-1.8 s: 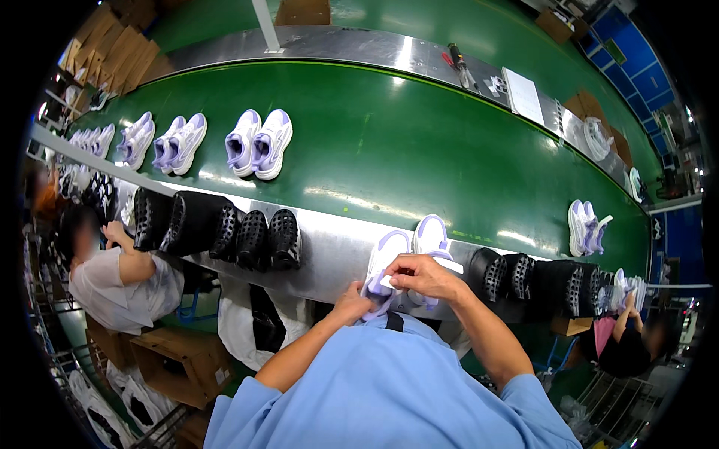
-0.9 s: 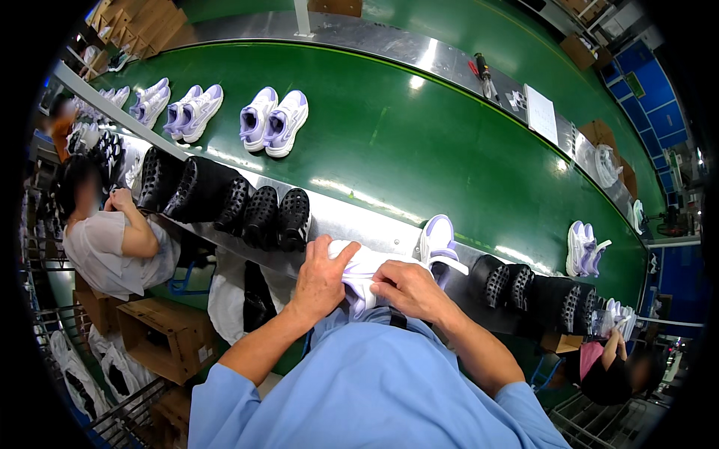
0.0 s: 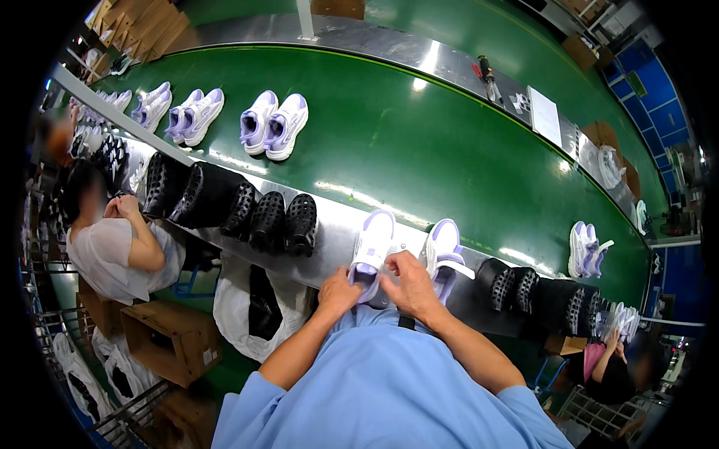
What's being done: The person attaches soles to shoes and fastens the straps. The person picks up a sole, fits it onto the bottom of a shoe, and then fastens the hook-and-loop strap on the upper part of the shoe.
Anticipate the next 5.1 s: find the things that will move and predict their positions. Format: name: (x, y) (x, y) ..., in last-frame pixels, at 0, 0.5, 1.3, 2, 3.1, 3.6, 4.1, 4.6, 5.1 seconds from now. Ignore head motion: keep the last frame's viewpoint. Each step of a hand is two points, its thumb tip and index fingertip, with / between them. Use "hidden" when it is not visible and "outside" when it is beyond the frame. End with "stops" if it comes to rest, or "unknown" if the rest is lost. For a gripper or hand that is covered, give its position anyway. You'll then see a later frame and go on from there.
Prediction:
white and lavender sneaker: (444, 258) (444, 258) (447, 270) (455, 270) (447, 267) (443, 270) (443, 267) (448, 264) (434, 269)
left hand: (358, 283)/(346, 269) (356, 265)/(353, 265) (417, 264)/(415, 258) (425, 269)/(420, 265) (410, 281)/(417, 273) (409, 287)/(411, 274) (417, 296)/(416, 286) (414, 283)/(403, 282) (403, 275)/(398, 281)
right hand: (382, 276)/(388, 261) (375, 269)/(379, 267) (431, 270)/(445, 256) (433, 290)/(445, 287) (420, 284)/(420, 292) (418, 285)/(419, 294) (411, 290)/(409, 292) (441, 271)/(437, 277) (417, 279)/(415, 284)

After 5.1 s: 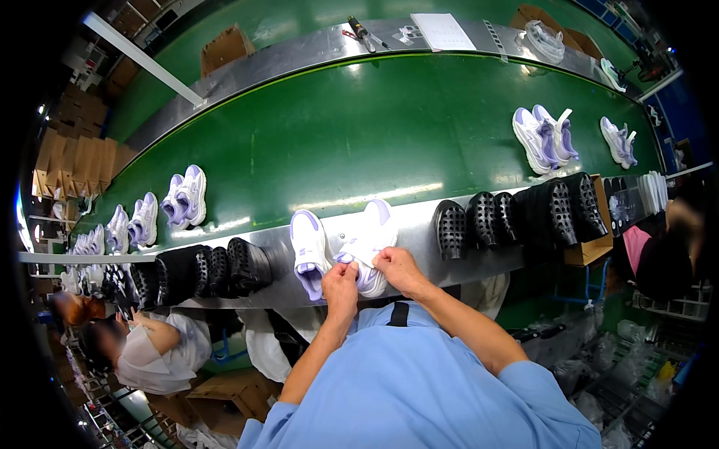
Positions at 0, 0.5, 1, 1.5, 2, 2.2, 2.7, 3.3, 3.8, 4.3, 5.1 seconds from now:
white and lavender sneaker: (309, 253) (309, 253) (309, 253) (309, 253) (309, 253) (309, 253) (305, 248) (276, 193) (260, 192) (260, 192) (234, 177)
white and lavender sneaker: (371, 246) (370, 244) (375, 244) (378, 243) (365, 231) (363, 232) (338, 245) (308, 189) (290, 177) (290, 177) (265, 167)
white and lavender sneaker: (529, 140) (529, 140) (529, 140) (529, 140) (529, 140) (529, 140) (529, 140) (529, 140) (529, 140) (501, 130) (424, 109)
white and lavender sneaker: (554, 134) (554, 134) (554, 134) (554, 134) (554, 134) (554, 134) (554, 134) (554, 134) (554, 134) (518, 115) (433, 84)
left hand: (355, 263)/(356, 270) (356, 262)/(356, 269) (359, 261)/(359, 268) (360, 261)/(360, 267) (364, 259)/(358, 253) (363, 255)/(359, 251) (325, 299)/(332, 284) (305, 226)/(299, 213) (317, 272)/(315, 262) (297, 236)/(284, 232) (274, 183)/(260, 185)
right hand: (371, 260)/(373, 265) (370, 259)/(374, 268) (367, 251)/(374, 260) (373, 261)/(379, 269) (381, 261)/(392, 257) (377, 258)/(387, 254) (354, 267)/(362, 260) (366, 249)/(374, 246) (528, 149)/(535, 152) (539, 147)/(547, 147) (486, 117)/(488, 112)

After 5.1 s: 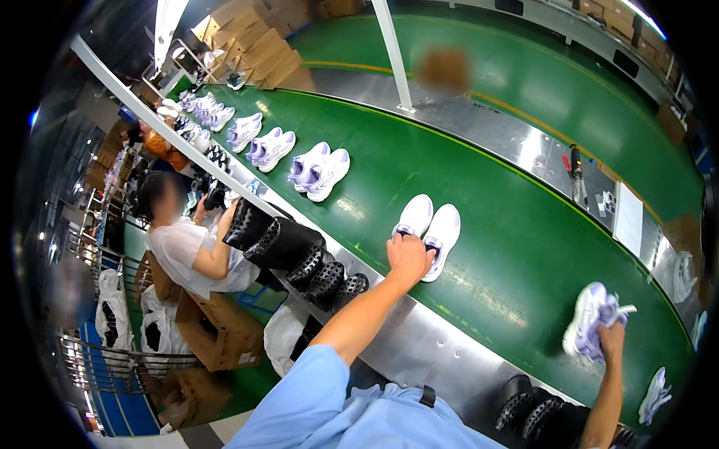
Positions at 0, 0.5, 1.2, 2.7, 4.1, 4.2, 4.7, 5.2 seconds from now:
white and lavender sneaker: (411, 224) (366, 210) stops
white and lavender sneaker: (440, 239) (393, 220) stops
white and lavender sneaker: (584, 320) (438, 342) (419, 344) (419, 344) (419, 344) (419, 344) (439, 339) (443, 336)
white and lavender sneaker: (607, 323) (465, 349) (456, 368) (464, 372) (467, 359) (468, 360) (456, 365) (447, 367)
black perforated shoe insert: hidden hidden hidden (422, 446) (462, 370) (462, 370) hidden hidden
left hand: (434, 253)/(421, 242) (448, 347)/(446, 307) (471, 342)/(460, 342) outside/(427, 433) (452, 369)/(452, 346) (449, 377)/(448, 358) (414, 358)/(415, 339) (294, 278)/(283, 266)
right hand: (606, 330)/(610, 325) (454, 350)/(467, 354) (461, 374)/(468, 370) outside (463, 375)/(474, 376) (464, 375)/(475, 375) (448, 384)/(462, 387) (419, 391)/(428, 392)

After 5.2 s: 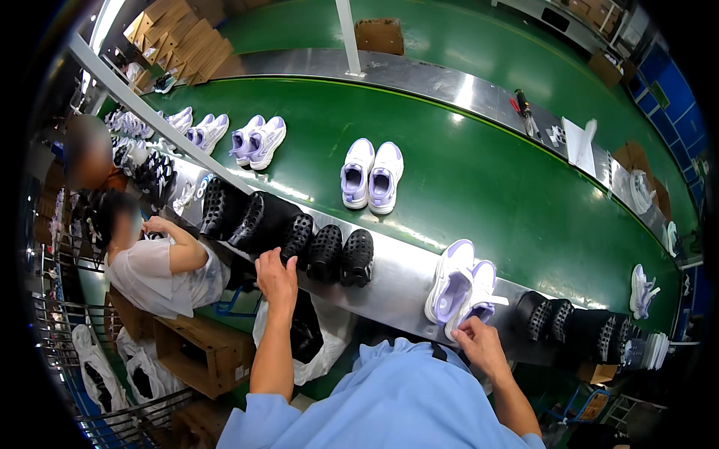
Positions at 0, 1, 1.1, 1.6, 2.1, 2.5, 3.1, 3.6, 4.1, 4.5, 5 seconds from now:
white and lavender sneaker: (451, 281) (451, 281) (453, 273) (438, 280) (436, 277) (442, 273) (443, 275) (445, 275) (442, 282) (434, 289) (431, 288)
black perforated shoe insert: (295, 239) (439, 325) (454, 319) (447, 295) (436, 286) (441, 281) hidden hidden hidden hidden hidden
left hand: (293, 258)/(278, 247) (446, 286)/(443, 280) (443, 277)/(438, 263) (446, 284)/(452, 276) (430, 296)/(425, 258) (427, 287)/(423, 270) (419, 282)/(422, 271) (437, 294)/(449, 282) (425, 304)/(431, 297) (424, 306)/(428, 301) (425, 317)/(429, 311)
right hand: (457, 332)/(463, 331) (441, 341)/(461, 336) (455, 337)/(470, 341) (445, 309)/(458, 297) (437, 295)/(451, 298) (439, 286)/(454, 289) (435, 294)/(426, 283) (460, 261)/(449, 262) (453, 264)/(443, 269) (449, 264)/(441, 271) (447, 265)/(438, 273)

